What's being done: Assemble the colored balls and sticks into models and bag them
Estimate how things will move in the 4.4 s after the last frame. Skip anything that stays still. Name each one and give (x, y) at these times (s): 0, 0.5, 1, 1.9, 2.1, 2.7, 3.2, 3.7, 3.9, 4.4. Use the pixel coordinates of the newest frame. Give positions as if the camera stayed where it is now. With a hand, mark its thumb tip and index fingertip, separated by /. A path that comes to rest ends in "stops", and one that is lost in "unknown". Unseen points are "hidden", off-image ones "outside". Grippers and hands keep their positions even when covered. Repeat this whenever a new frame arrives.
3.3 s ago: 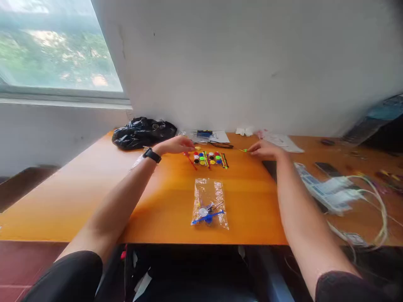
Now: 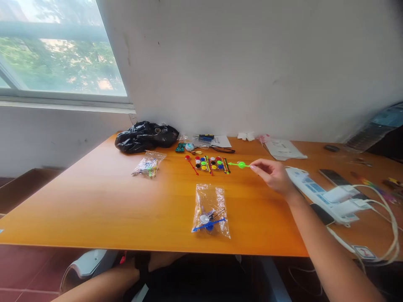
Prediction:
green ball-and-stick model: (241, 165) (237, 168) (230, 171) (211, 202) (211, 208) (210, 207) (226, 198) (239, 183) (245, 177) (247, 184)
right hand: (250, 166)/(250, 170) (246, 169)/(246, 173) (240, 171)/(239, 174) (232, 198)/(225, 204) (231, 208)/(223, 212) (227, 209)/(220, 209) (242, 200)/(238, 203) (248, 183)/(248, 187) (252, 179)/(252, 183) (255, 185)/(253, 181)

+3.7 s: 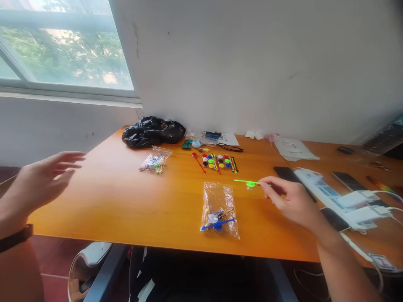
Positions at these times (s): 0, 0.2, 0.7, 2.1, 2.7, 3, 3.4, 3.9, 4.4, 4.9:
green ball-and-stick model: (251, 184) (256, 178) (258, 185) stops
red ball-and-stick model: (196, 157) (196, 157) (195, 155) (196, 151) (195, 152) (195, 152) (197, 153) (198, 153) (196, 154) (211, 157)
left hand: (104, 163)/(103, 157) (154, 167)/(159, 160) (199, 168)/(199, 171) (196, 155)/(197, 156) (196, 153)/(198, 154) (197, 153)/(199, 154) (197, 157)/(198, 156) (198, 157)/(197, 157) (198, 157)/(198, 155) (216, 161)/(211, 159)
right hand: (262, 185)/(260, 188) (264, 180)/(263, 184) (266, 187)/(263, 182) (220, 177)/(220, 182) (215, 183)/(215, 186) (214, 184)/(214, 186) (215, 184)/(214, 186) (214, 183)/(214, 187) (215, 181)/(216, 185) (218, 171)/(216, 165)

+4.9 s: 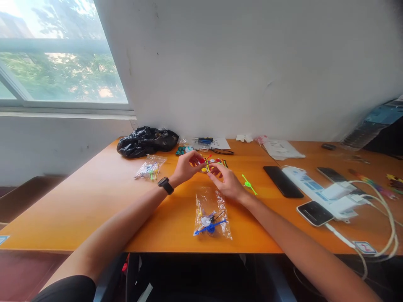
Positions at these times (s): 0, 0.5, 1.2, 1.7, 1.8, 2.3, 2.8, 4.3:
red ball-and-stick model: (201, 161) (220, 165) (214, 167) (212, 167) (212, 167) (215, 161) (213, 172) (215, 173)
clear plastic bag with blue model: (212, 213) (212, 213) (211, 203) (212, 198) (211, 199) (212, 203) (212, 203) (209, 173)
left hand: (206, 164)/(202, 162) (212, 188)/(215, 179) (204, 178)/(205, 180) (207, 187)/(205, 184) (205, 184)/(204, 185) (205, 182)/(205, 184) (208, 182)/(207, 182) (213, 190)/(209, 163)
right hand: (209, 174)/(207, 167) (221, 159)/(217, 156) (216, 166)/(213, 164) (217, 167)/(213, 168) (217, 167)/(213, 168) (223, 160)/(219, 161) (219, 164)/(213, 162) (217, 165)/(217, 168)

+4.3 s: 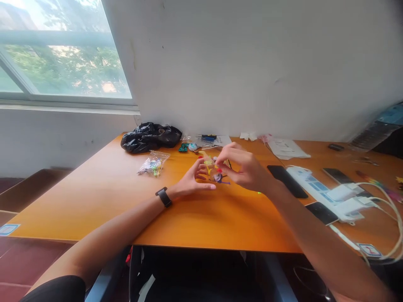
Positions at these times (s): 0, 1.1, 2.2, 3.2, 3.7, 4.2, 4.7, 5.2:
green ball-and-stick model: (259, 192) (257, 158) (216, 179) (214, 186) (216, 190) (216, 192) (217, 198) (215, 192)
red ball-and-stick model: (219, 170) hidden (207, 175) (207, 185) (208, 188) (208, 190) (209, 195) (207, 188)
clear plastic bag with blue model: (213, 170) hidden (209, 175) (208, 184) (209, 188) (209, 190) (211, 196) (209, 191)
right hand: (222, 163)/(222, 166) (269, 162)/(268, 162) (221, 165)/(226, 167) (221, 166)/(222, 160) (221, 167)/(220, 169) (222, 168)/(221, 171) (212, 174)/(213, 175) (218, 171)/(215, 169)

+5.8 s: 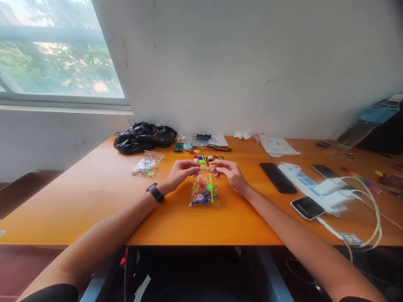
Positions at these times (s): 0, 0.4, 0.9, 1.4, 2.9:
green ball-and-stick model: (210, 188) (214, 194) (210, 184) (213, 192) (221, 208)
red ball-and-stick model: (203, 186) (206, 192) (203, 184) (206, 190) (210, 210)
clear plastic bag with blue model: (205, 187) (207, 194) (204, 185) (206, 192) (214, 216)
left hand: (203, 168)/(201, 167) (208, 173)/(206, 172) (201, 168)/(200, 167) (206, 176)/(205, 172) (197, 161)/(190, 174)
right hand: (216, 167)/(210, 166) (206, 173)/(206, 175) (214, 167)/(212, 166) (208, 173)/(207, 174) (215, 190)/(211, 192)

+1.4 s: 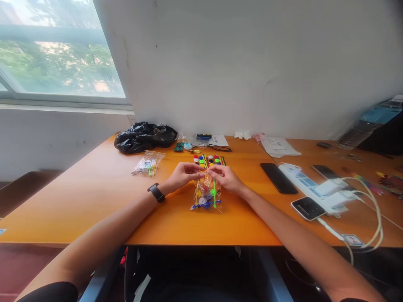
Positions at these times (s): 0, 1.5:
green ball-and-stick model: (213, 192) (221, 208)
red ball-and-stick model: (207, 190) (210, 210)
clear plastic bag with blue model: (207, 192) (214, 216)
left hand: (207, 176)/(205, 172) (197, 161)/(191, 174)
right hand: (208, 173)/(207, 174) (215, 190)/(211, 192)

